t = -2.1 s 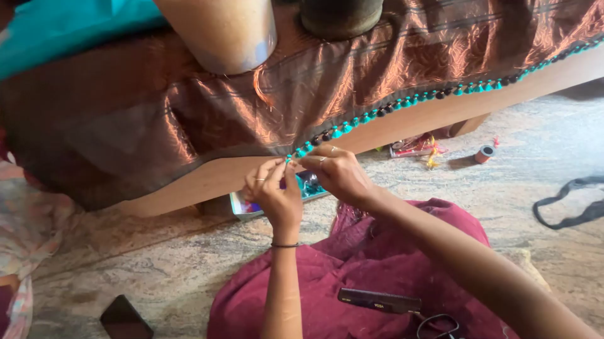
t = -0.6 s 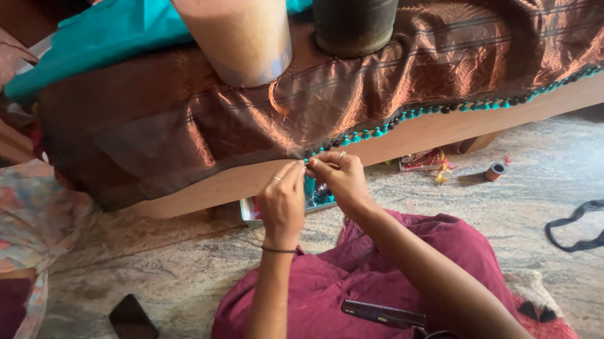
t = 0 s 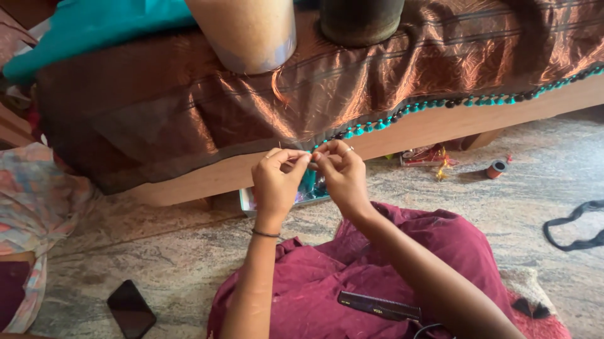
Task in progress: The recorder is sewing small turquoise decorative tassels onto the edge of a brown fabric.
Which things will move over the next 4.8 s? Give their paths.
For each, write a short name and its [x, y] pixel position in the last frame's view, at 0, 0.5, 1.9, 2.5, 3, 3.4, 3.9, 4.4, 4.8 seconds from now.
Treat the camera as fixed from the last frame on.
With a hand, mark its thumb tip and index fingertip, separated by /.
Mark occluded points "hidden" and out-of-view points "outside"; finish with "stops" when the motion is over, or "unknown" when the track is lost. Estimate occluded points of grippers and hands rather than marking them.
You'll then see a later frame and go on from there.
black-handled scissors: [427, 332] [427, 332] [427, 332] [427, 332] [427, 332] [427, 332] [427, 332] outside [461, 247]
turquoise thread bundle on a needle: [310, 179] [312, 178] [308, 176] [314, 176] [317, 170] [322, 170] [319, 167] [312, 164] [307, 164]
left hand: [306, 156]/[303, 154] [302, 152]/[302, 154] [297, 148]/[295, 147] [303, 150]/[302, 148] [293, 145]/[304, 148] [302, 135]/[305, 154] [317, 152]/[303, 139] [301, 156]/[300, 158] [287, 156]/[289, 156]
right hand: [315, 156]/[316, 155] [314, 160]/[310, 152] [308, 147]/[305, 142] [311, 152]/[314, 153] [330, 140]/[329, 141] [320, 138]/[321, 138] [378, 274]/[386, 271] outside [400, 270]/[409, 272]

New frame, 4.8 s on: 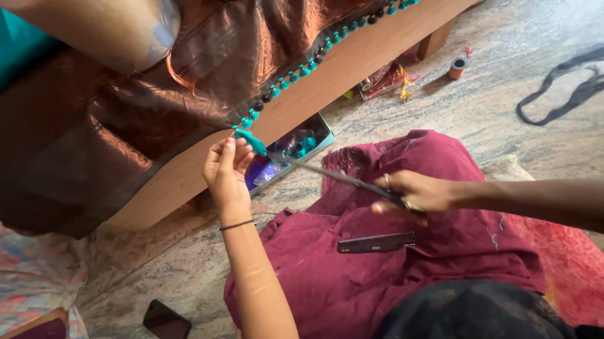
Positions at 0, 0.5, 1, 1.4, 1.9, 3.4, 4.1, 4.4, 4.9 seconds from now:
black-handled scissors: [359, 184] [314, 169] [310, 165] [323, 156] [318, 136] [305, 119] [327, 125] [396, 240] [430, 266]
turquoise thread bundle on a needle: [252, 142] [257, 149] [258, 150] [252, 151] [257, 151] [262, 166] [262, 164] [251, 166] [299, 170]
left hand: [228, 142]/[230, 140] [231, 145]/[230, 146] [233, 145]/[233, 146] [240, 143]/[242, 137] [238, 137]/[252, 139] [247, 144]/[258, 139] [245, 145]/[253, 140] [236, 155]/[246, 151] [280, 160]/[286, 156]
right hand: [376, 211]/[387, 209] [339, 180]/[354, 184] [341, 182]/[356, 182] [363, 173]/[382, 166] [360, 156]/[368, 135] [341, 141]/[352, 109] [378, 150]/[368, 126] [437, 255]/[433, 225] [314, 183]/[314, 179]

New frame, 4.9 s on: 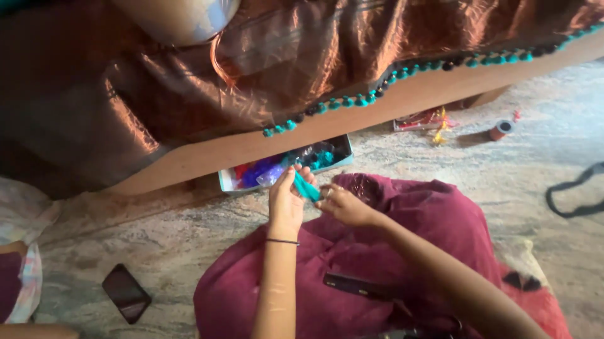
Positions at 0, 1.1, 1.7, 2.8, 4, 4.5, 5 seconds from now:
turquoise thread bundle on a needle: [306, 187] [354, 223] [312, 188] [300, 185] [330, 180] [331, 183] [302, 192]
left hand: [290, 171]/[297, 168] [236, 143]/[244, 139] [272, 160]/[273, 157] [270, 154]/[286, 159] [299, 154]/[302, 151] [257, 151]/[261, 146] [262, 147]/[266, 156]
right hand: [318, 206]/[319, 202] [355, 208]/[355, 206] [301, 145]/[304, 140] [291, 154]/[294, 157] [315, 147]/[312, 152] [319, 157]/[319, 157] [292, 167]/[288, 161]

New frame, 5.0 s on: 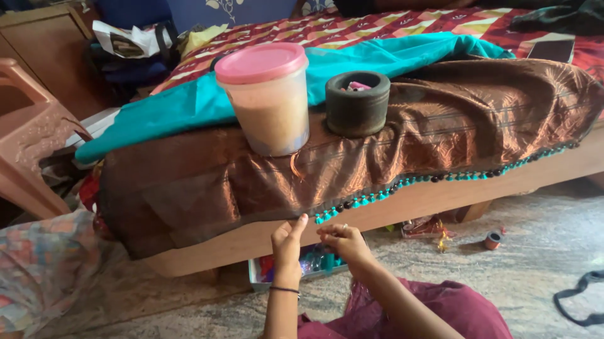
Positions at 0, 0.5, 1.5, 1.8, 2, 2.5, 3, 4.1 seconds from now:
turquoise thread bundle on a needle: [329, 259] [325, 259] [333, 260] [327, 246] [323, 241] [323, 221] [323, 221] [309, 215]
left hand: [303, 217]/[304, 224] [303, 218]/[306, 226] [306, 213]/[295, 233] [309, 213]/[308, 223] [309, 210]/[304, 224] [304, 189]/[311, 193] [302, 188]/[313, 201] [304, 204]/[313, 203]
right hand: [323, 236]/[319, 232] [319, 234]/[314, 230] [321, 228]/[318, 226] [319, 227]/[315, 225] [325, 217]/[332, 209] [318, 203]/[315, 201] [317, 196]/[317, 192] [310, 169]/[308, 165]

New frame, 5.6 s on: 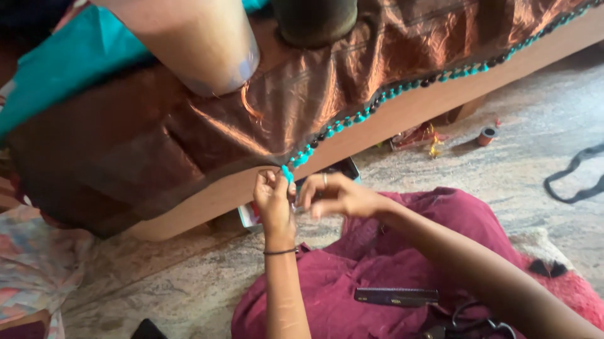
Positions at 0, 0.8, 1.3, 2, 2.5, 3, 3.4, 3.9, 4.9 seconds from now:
dark comb: [395, 297] [395, 297] [395, 297] [383, 275] [452, 253] [472, 218] [480, 201] [467, 209] [437, 263]
turquoise thread bundle on a needle: [288, 176] [296, 177] [326, 207] [395, 202] [463, 174] [447, 209] [442, 217] [437, 215] [336, 217]
left hand: [285, 172]/[275, 177] [281, 176]/[288, 165] [331, 221]/[329, 225] [383, 211]/[386, 210] [447, 174]/[452, 176] [431, 225]/[436, 224] [424, 228]/[428, 227] [418, 227]/[422, 227] [304, 194]/[308, 188]
right hand: [312, 215]/[308, 209] [300, 196]/[291, 194] [360, 222]/[361, 213] [397, 282]/[396, 264] [459, 273]/[441, 254] [470, 235]/[471, 231] [470, 214]/[470, 214] [467, 218]/[468, 217] [340, 183]/[337, 185]

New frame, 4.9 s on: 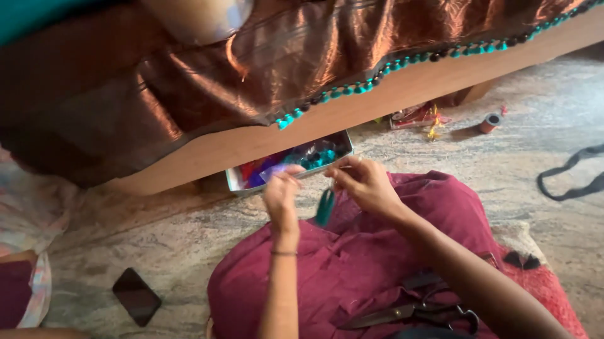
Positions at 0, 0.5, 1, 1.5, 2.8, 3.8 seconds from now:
turquoise thread bundle on a needle: [325, 206] [333, 135] [371, 120] [367, 123] [288, 164] [275, 154]
left hand: [294, 179]/[300, 172] [283, 125]/[288, 123] [248, 120]/[272, 110] [293, 123]/[296, 117] [257, 131]/[266, 125] [265, 127]/[269, 118]
right hand: [334, 171]/[331, 172] [354, 94]/[352, 95] [380, 73]/[377, 77] [379, 78]/[378, 84] [277, 144]/[276, 141] [256, 110]/[251, 102]

